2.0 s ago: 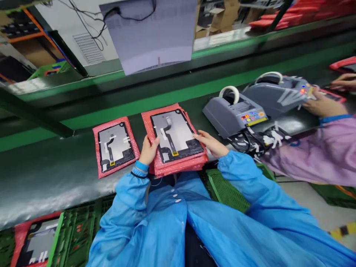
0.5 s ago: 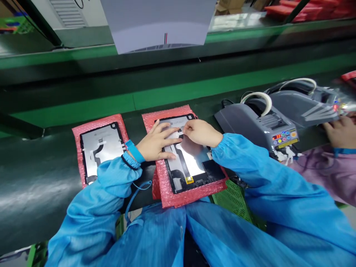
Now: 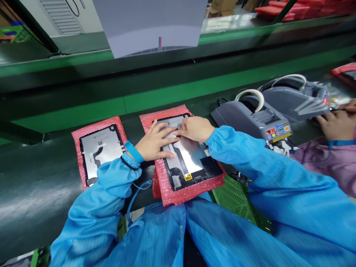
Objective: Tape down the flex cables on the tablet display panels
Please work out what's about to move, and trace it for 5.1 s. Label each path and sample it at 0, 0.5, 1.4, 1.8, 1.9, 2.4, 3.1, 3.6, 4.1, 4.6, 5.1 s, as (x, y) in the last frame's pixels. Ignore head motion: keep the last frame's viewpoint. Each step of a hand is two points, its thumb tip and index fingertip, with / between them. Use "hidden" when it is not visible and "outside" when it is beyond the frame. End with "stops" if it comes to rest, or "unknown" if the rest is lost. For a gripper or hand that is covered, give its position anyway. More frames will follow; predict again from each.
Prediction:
white tape strip: hidden hidden (276, 145) (272, 147) (257, 147) (213, 142) (203, 141) stops
white tape strip: hidden hidden (293, 140) (301, 137) (280, 129) (227, 123) (209, 123) (207, 124) (208, 129) (203, 134) (199, 136)
left hand: (174, 159)/(179, 140) (173, 155)/(177, 133) (187, 138)/(185, 124) (209, 144)/(203, 134) (226, 149)/(214, 140) (209, 140)/(202, 145) (197, 139)/(193, 144) (197, 140)/(193, 145) (196, 130)/(192, 133) (197, 131)/(193, 136) (194, 134)/(189, 140)
right hand: (174, 133)/(183, 132) (255, 143)/(251, 153) (283, 141)/(286, 145) (275, 147)/(292, 142) (261, 148)/(274, 137) (220, 140)/(227, 128) (204, 140)/(211, 127) (204, 142)/(209, 128) (211, 134)/(211, 132) (207, 131)/(206, 133) (201, 136)/(204, 138)

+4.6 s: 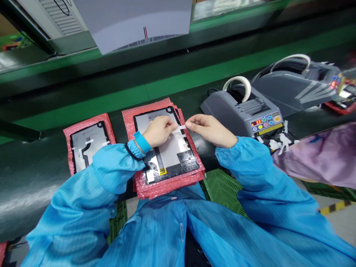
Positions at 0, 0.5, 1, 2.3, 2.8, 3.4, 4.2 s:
tablet display panel on red bubble wrap: (165, 145) (165, 145) (165, 145) (165, 145) (165, 145) (165, 145) (155, 146)
white tape strip: (157, 126) (157, 126) (157, 126) (157, 126) (157, 126) (157, 126) (148, 129)
white tape strip: (181, 137) (181, 137) (181, 137) (181, 137) (181, 137) (181, 137) (168, 143)
white tape strip: (181, 128) (181, 130) (181, 131) (180, 131) (180, 132) (178, 132) (170, 133)
left hand: (176, 125)/(173, 130) (175, 129)/(172, 134) (175, 131)/(171, 136) (177, 129)/(173, 134) (177, 130)/(173, 135) (155, 127)/(152, 125) (124, 143)/(124, 148)
right hand: (183, 125)/(185, 127) (182, 130)/(185, 132) (178, 132)/(186, 133) (182, 130)/(185, 132) (180, 131)/(185, 133) (185, 128)/(188, 133) (164, 135)/(167, 132)

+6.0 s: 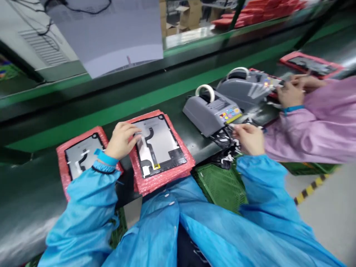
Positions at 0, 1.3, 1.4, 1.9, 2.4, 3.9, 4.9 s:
white tape strip: hidden hidden hidden hidden (239, 124) (180, 119) (174, 123)
left hand: (142, 135)/(143, 133) (149, 151)/(154, 138) (150, 151)/(154, 138) (146, 142)/(151, 133) (151, 134)/(152, 130) (171, 134)/(168, 139) (169, 138)/(167, 142)
right hand: (230, 124)/(232, 130) (152, 130)/(156, 132) (152, 130)/(157, 129) (231, 128)/(231, 138) (239, 125)/(238, 131) (176, 132)/(186, 124) (174, 138)/(179, 127)

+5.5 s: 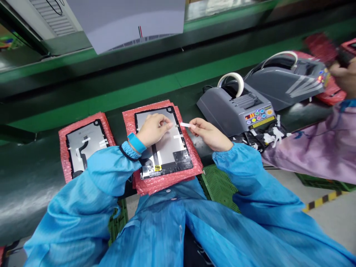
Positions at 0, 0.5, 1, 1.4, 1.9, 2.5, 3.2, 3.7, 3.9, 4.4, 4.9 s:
tablet display panel on red bubble wrap: (163, 142) (163, 142) (163, 142) (163, 142) (163, 142) (160, 142) (160, 138) (160, 138) (153, 139) (86, 150) (89, 151)
white tape strip: (155, 123) (155, 123) (155, 123) (155, 123) (155, 123) (155, 123) (153, 122) (151, 122) (144, 123) (80, 137) (83, 140)
white tape strip: (178, 136) (178, 136) (178, 136) (178, 136) (178, 136) (178, 136) (174, 132) (173, 130) (166, 131) (99, 142) (102, 145)
white tape strip: (185, 125) (180, 129) (177, 131) (178, 132) (177, 133) (176, 132) (174, 127) (172, 126) (165, 127) (99, 138) (101, 141)
left hand: (172, 126)/(170, 128) (174, 128)/(171, 133) (173, 128)/(171, 134) (174, 129)/(170, 135) (173, 132)/(170, 130) (134, 141)/(133, 147) (136, 140)/(133, 139) (134, 141)/(132, 146) (126, 141)/(124, 145) (60, 158)/(57, 156) (64, 161)/(60, 153)
right hand: (186, 128)/(190, 128) (183, 128)/(185, 132) (179, 129)/(183, 132) (179, 131)/(183, 134) (176, 132)/(185, 134) (183, 133)/(184, 135) (171, 125)/(168, 114) (169, 126)/(171, 123) (159, 131)/(159, 128) (96, 143)/(98, 141) (88, 142)/(95, 140)

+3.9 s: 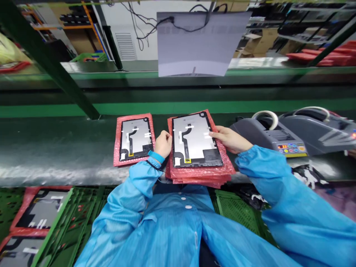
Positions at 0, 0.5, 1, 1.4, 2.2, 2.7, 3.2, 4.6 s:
tablet display panel on red bubble wrap: (196, 139) (137, 134) (136, 136) (135, 133) stops
white tape strip: (190, 127) (135, 123) (135, 126) (136, 124) stops
white tape strip: (207, 136) (148, 131) (147, 134) (147, 133) stops
white tape strip: (207, 133) (148, 129) (147, 132) (147, 131) stops
white tape strip: hidden hidden hidden hidden (235, 132) (197, 129) (195, 130) (205, 131)
left hand: (170, 136)/(170, 138) (117, 133)/(117, 131) (116, 137)/(115, 131) (162, 140)/(163, 135) (189, 140)/(193, 136) (191, 146)/(195, 137) (191, 146)/(195, 137) (210, 134)/(207, 132)
right hand: (205, 134)/(203, 132) (145, 131)/(148, 130) (142, 128)/(146, 128) (302, 147)/(302, 153) (236, 139)/(235, 144) (199, 130)/(198, 133) (195, 130)/(197, 133) (297, 156)/(291, 166)

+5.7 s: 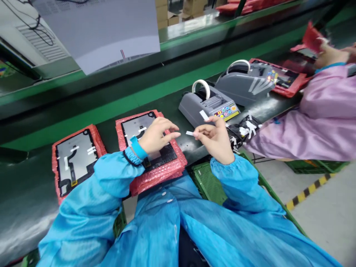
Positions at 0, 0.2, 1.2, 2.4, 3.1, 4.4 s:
white tape strip: (190, 133) (173, 135) (163, 134) (161, 135) stops
white tape strip: (204, 115) (181, 114) (166, 118) (163, 127) (160, 130) (159, 133)
left hand: (181, 134)/(177, 132) (177, 132)/(169, 137) (159, 134)/(157, 138) (158, 124)/(157, 128) (158, 128)/(156, 133) (144, 129)/(141, 128)
right hand: (192, 133)/(207, 123) (173, 133)/(185, 121) (165, 133)/(170, 122) (164, 127)/(168, 129) (162, 127)/(164, 129) (164, 130)/(166, 131)

